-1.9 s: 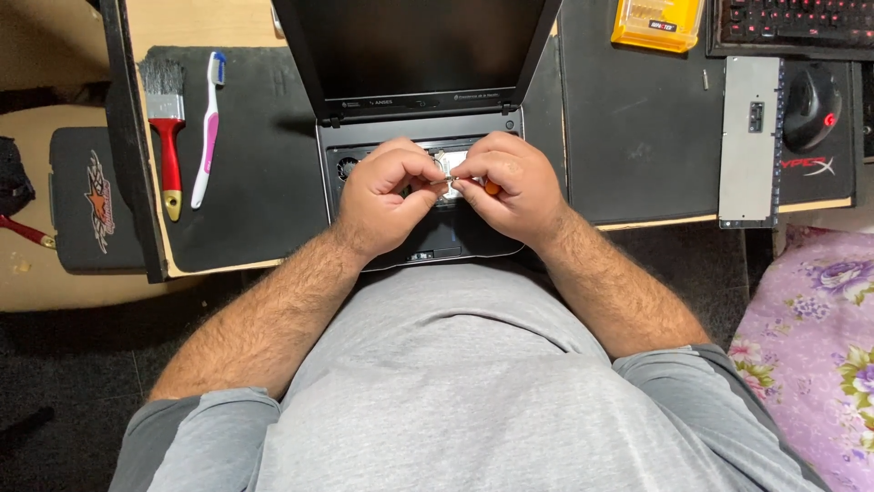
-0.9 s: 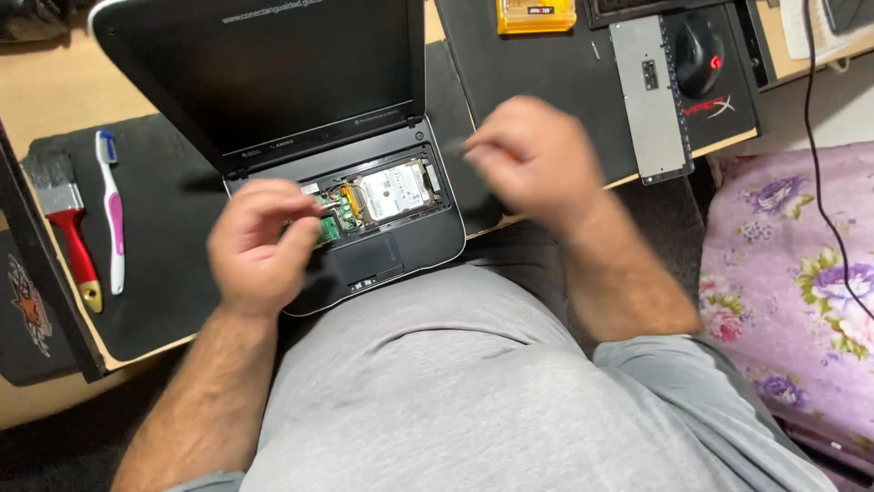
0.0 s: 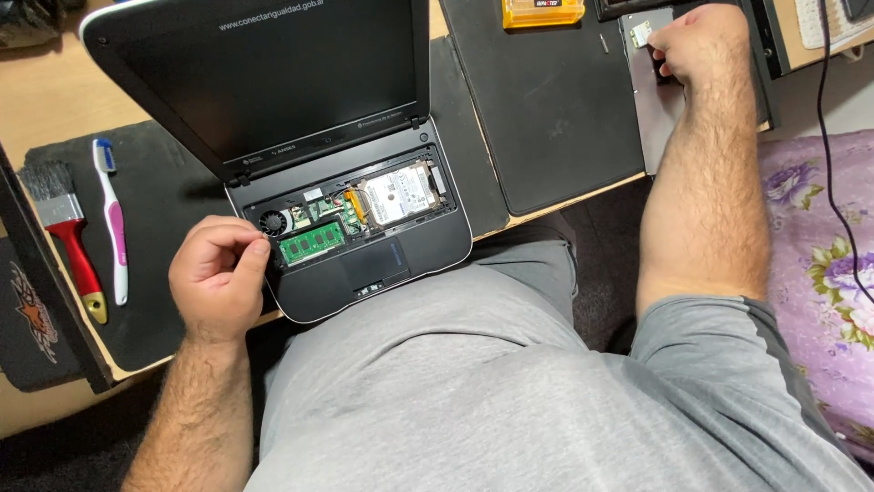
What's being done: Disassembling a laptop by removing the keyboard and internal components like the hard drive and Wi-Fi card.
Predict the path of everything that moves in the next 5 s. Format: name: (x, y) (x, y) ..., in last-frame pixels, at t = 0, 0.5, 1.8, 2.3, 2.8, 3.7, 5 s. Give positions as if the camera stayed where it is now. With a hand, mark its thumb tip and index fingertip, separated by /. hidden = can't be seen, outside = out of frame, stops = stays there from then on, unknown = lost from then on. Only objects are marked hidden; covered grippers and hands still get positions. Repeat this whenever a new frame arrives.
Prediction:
orange-handled screwdriver: (657, 55) hidden (475, 152) (447, 146) (441, 151) (449, 147) (458, 149)
left hand: (262, 236)/(256, 242) (266, 238)/(260, 242) (272, 233)/(262, 228) (293, 234)/(284, 230) (374, 221)/(369, 203) (344, 209)/(350, 191) (361, 205)/(352, 202)
right hand: (656, 47)/(656, 50) (672, 58)/(658, 55) (471, 145)/(488, 143) (454, 134)/(461, 137) (439, 147)/(447, 143) (450, 137)/(458, 135) (443, 149)/(452, 135)

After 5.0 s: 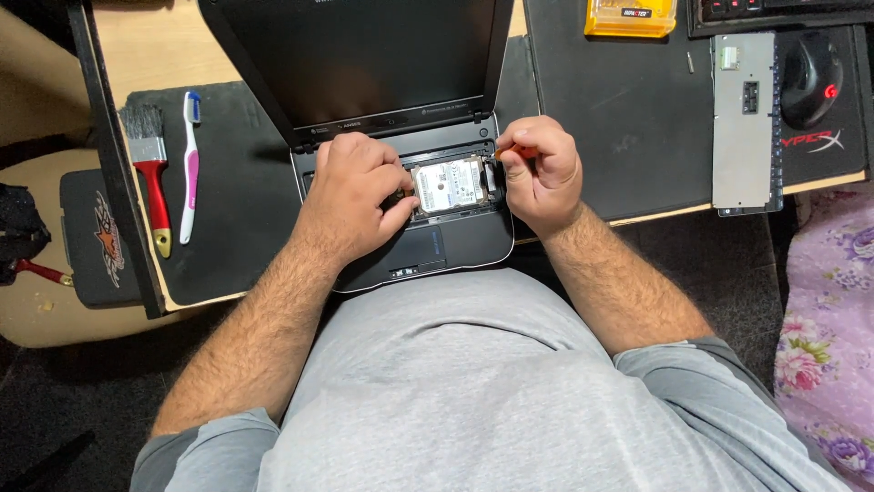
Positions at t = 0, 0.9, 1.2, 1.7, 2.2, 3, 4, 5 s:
orange-handled screwdriver: (519, 153) (577, 99) (518, 37) (539, 56) (557, 73) (512, 152) (494, 150) (505, 153)
left hand: (414, 194)/(406, 190) (415, 204)/(405, 192) (414, 202)/(405, 194) (414, 205)/(405, 195) (413, 204)/(403, 192) (471, 174)/(464, 164) (497, 160)/(488, 161) (496, 163)/(496, 155)
right hand: (504, 151)/(516, 139) (553, 91)/(566, 88) (512, 44)/(513, 43) (507, 47)/(505, 40) (556, 71)/(559, 75) (504, 158)/(509, 142) (488, 158)/(492, 133) (526, 152)/(500, 132)

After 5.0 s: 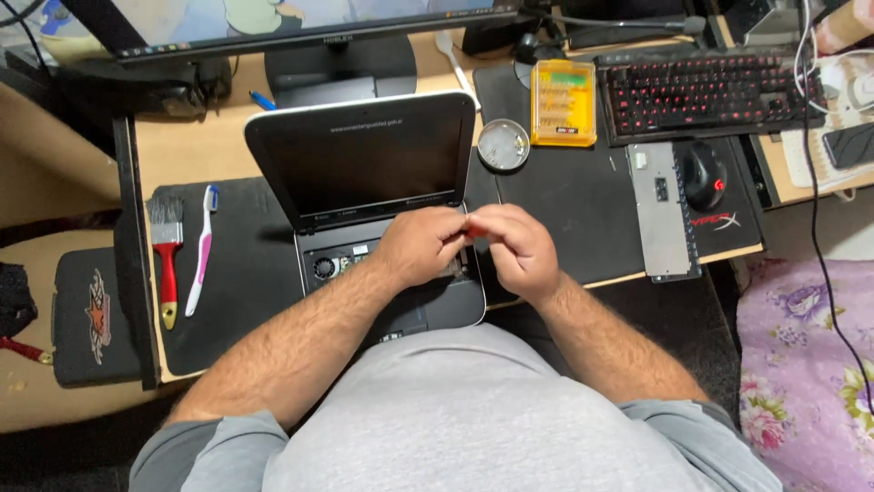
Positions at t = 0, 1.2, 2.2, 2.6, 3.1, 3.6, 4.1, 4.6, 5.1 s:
orange-handled screwdriver: (474, 232) (462, 229) (465, 232) (465, 229) (467, 225) (473, 228) (477, 229) (494, 226) (510, 194)
left hand: (467, 239)/(467, 233) (464, 234)/(466, 233) (468, 236)/(464, 233) (466, 233)/(468, 225) (470, 235)/(468, 227) (451, 241)/(448, 221) (448, 237)/(440, 241) (458, 233)/(451, 233) (460, 235)/(462, 245)
right hand: (490, 231)/(469, 217) (471, 228)/(461, 212) (465, 230)/(456, 218) (470, 225)/(461, 216) (470, 227)/(465, 212) (475, 228)/(465, 215) (484, 228)/(484, 217) (497, 227)/(494, 218) (460, 234)/(456, 232)

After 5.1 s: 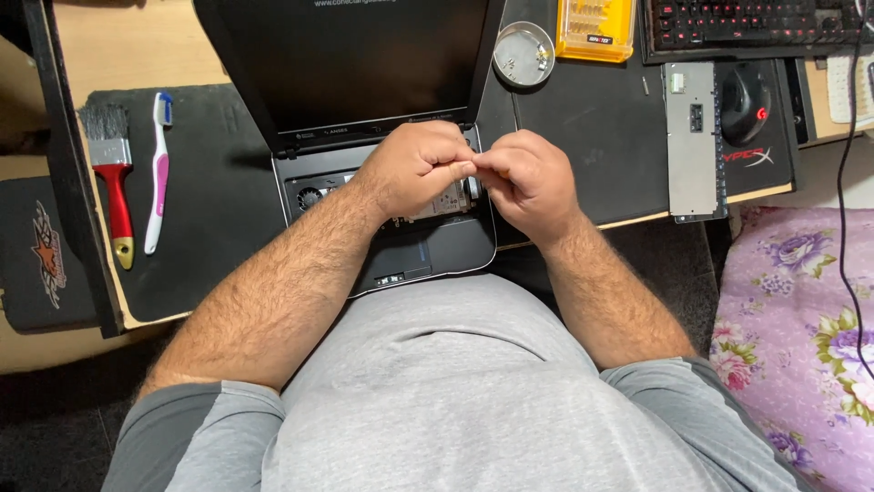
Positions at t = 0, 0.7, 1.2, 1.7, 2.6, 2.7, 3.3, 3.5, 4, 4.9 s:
orange-handled screwdriver: (537, 113) (551, 78) (556, 143) (506, 195) (500, 196) (499, 196) (491, 198) stops
left hand: (475, 162)/(477, 175) (471, 161)/(470, 170) (467, 155)/(471, 157) (469, 161)/(474, 160) (473, 183)/(473, 173) (472, 188)/(475, 172) (488, 206)/(479, 202) (493, 209)/(484, 198) (490, 202)/(487, 199) (498, 212)/(488, 199)
right hand: (476, 161)/(472, 158) (540, 74)/(538, 75) (562, 144)/(582, 130) (507, 188)/(517, 188) (509, 189)/(503, 178) (509, 181)/(512, 174) (511, 183)/(489, 188) (489, 210)/(489, 196) (510, 194)/(492, 185) (500, 194)/(487, 190)

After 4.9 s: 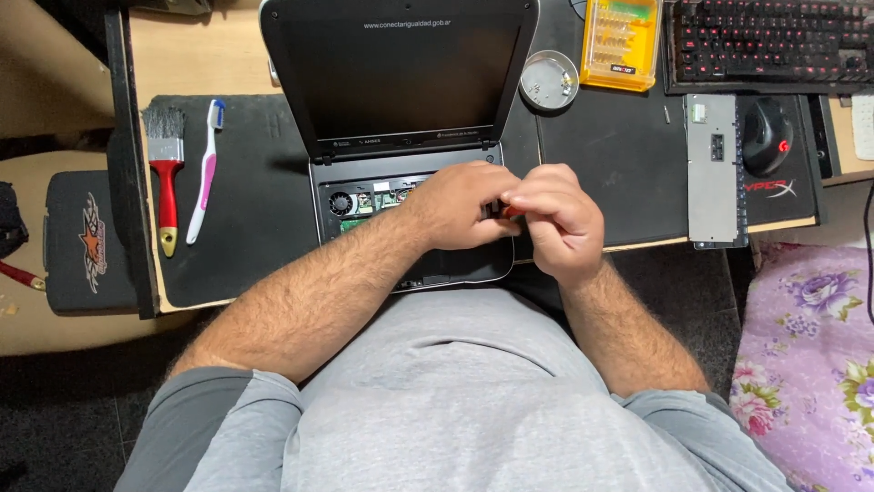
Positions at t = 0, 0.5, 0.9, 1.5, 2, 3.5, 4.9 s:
orange-handled screwdriver: (509, 210) (514, 207) (511, 207) (517, 205) (531, 203) (524, 210) (472, 161)
left hand: (519, 226)/(510, 213) (517, 217)/(514, 210) (511, 219)/(507, 210) (486, 199)/(492, 197) (493, 219)/(495, 208) (505, 198)/(496, 200) (382, 180)/(381, 185)
right hand: (522, 207)/(509, 202) (510, 211)/(514, 191) (509, 216)/(510, 198) (515, 207)/(513, 188) (532, 206)/(543, 188) (505, 205)/(498, 201) (460, 173)/(463, 152)

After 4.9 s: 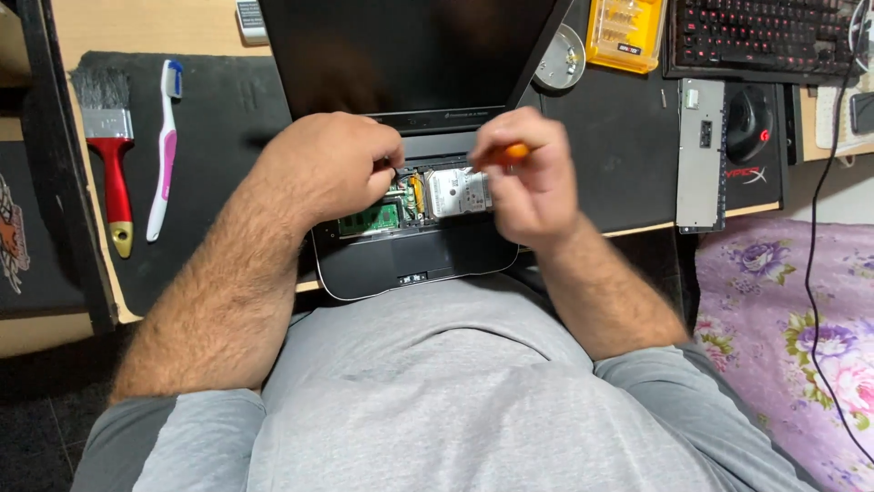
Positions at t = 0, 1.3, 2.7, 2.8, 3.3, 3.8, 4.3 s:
orange-handled screwdriver: (505, 154) (437, 167) (423, 167) (422, 172) (426, 164) (427, 164) hidden
left hand: (389, 167)/(386, 172) (397, 175)/(395, 170) (430, 173)/(417, 166) (432, 176)/(412, 166) (418, 171)/(422, 161) (418, 172)/(421, 167) (434, 180)/(438, 160)
right hand: (489, 166)/(497, 145) (425, 168)/(431, 155) (440, 172)/(421, 160) (416, 193)/(420, 165) (427, 178)/(420, 152) (441, 167)/(419, 152) (429, 171)/(423, 154)

